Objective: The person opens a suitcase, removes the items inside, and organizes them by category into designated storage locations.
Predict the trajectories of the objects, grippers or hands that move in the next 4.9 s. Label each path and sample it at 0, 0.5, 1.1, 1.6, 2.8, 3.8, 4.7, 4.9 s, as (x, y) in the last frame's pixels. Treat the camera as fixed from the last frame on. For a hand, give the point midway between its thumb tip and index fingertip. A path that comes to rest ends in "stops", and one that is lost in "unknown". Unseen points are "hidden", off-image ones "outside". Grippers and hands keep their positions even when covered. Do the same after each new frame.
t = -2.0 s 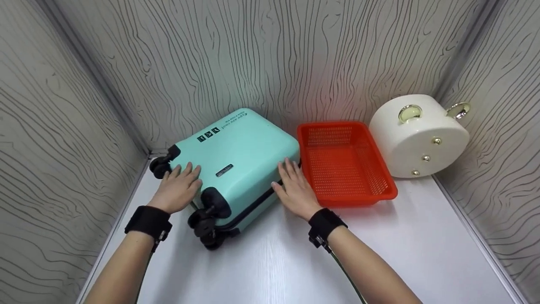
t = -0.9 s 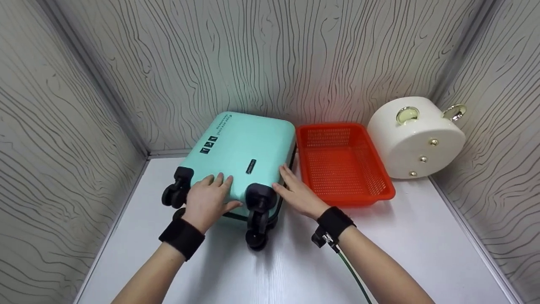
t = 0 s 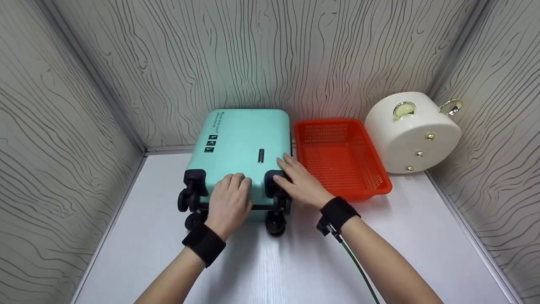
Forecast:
left hand: (255, 195) (285, 227) (292, 227) (287, 227) (259, 227) (231, 224) (207, 220) (204, 220)
right hand: (283, 175) (279, 177) (271, 186) (259, 188) unknown

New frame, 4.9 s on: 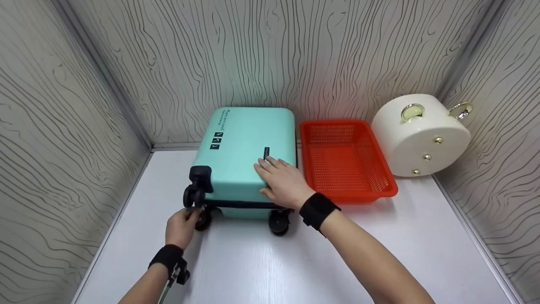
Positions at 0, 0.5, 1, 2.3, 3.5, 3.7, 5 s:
mint green suitcase: (247, 160) (246, 161) (247, 160) (246, 160) (246, 160) (246, 161) (231, 156)
left hand: (207, 217) (197, 213) (194, 205) (196, 195) (254, 196) (254, 196) (200, 161)

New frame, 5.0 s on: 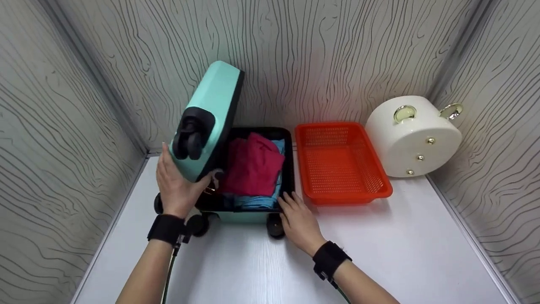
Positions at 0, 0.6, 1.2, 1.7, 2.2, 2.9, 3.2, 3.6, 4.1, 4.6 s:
mint green suitcase: (226, 160) (199, 164) (197, 167) (197, 170) (198, 172) (198, 175) stops
left hand: (196, 165) (141, 173) (123, 191) (128, 200) (138, 208) (144, 213) (139, 216) (141, 218) (174, 178) (256, 192)

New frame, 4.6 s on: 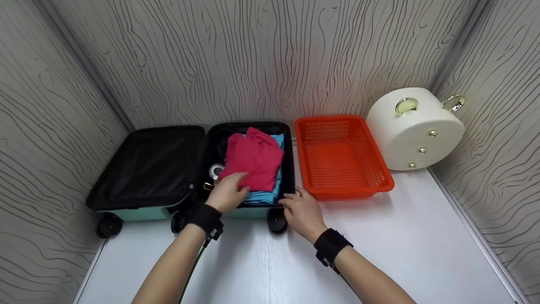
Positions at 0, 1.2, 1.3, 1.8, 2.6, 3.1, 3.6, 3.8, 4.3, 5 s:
orange-red plastic basket: (342, 156) (337, 166) stops
pink-red garment: (252, 160) (251, 159) (251, 159) (251, 156) (264, 168) (262, 167) (264, 164) (265, 160) (273, 149) (291, 162)
left hand: (255, 188) (274, 194) (274, 194) (274, 183) (254, 175) (250, 173) (255, 171) (259, 169) (266, 160) (284, 158)
right hand: (290, 210) (302, 197) (297, 194) (286, 179) (285, 180) (284, 175) (282, 168) (283, 162) (293, 153) (310, 159)

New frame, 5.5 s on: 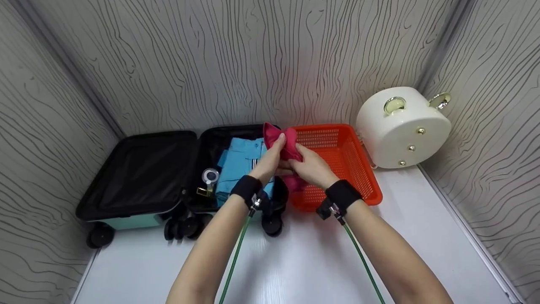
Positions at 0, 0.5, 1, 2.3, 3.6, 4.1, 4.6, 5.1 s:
pink-red garment: (286, 154) (301, 140) (316, 147) (325, 168) stops
light blue shorts with striped trim: (242, 168) (242, 168) (242, 168) (246, 168) (248, 166) (248, 166) (253, 152) (289, 146)
left hand: (296, 148) (318, 144) (321, 156) (238, 169) (231, 177) (234, 175) (242, 162) (275, 155)
right hand: (294, 159) (319, 149) (341, 155) (283, 166) (274, 184) (274, 183) (281, 169) (317, 163)

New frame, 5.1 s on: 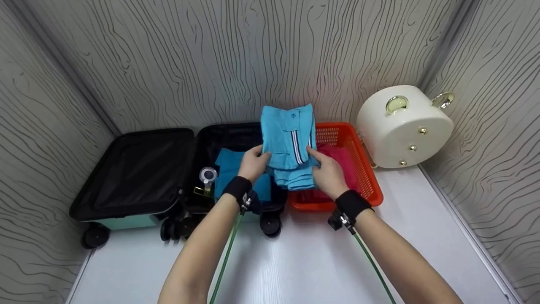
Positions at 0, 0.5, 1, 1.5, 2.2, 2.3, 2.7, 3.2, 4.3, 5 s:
light blue shorts with striped trim: (289, 147) (323, 156) (324, 162) stops
left hand: (275, 155) (309, 168) (307, 174) (321, 181) (295, 164) (285, 163) (246, 170) (229, 184) (227, 193) (234, 178)
right hand: (317, 163) (353, 172) (352, 179) (350, 188) (327, 169) (319, 167) (288, 171) (270, 185) (263, 196) (260, 182)

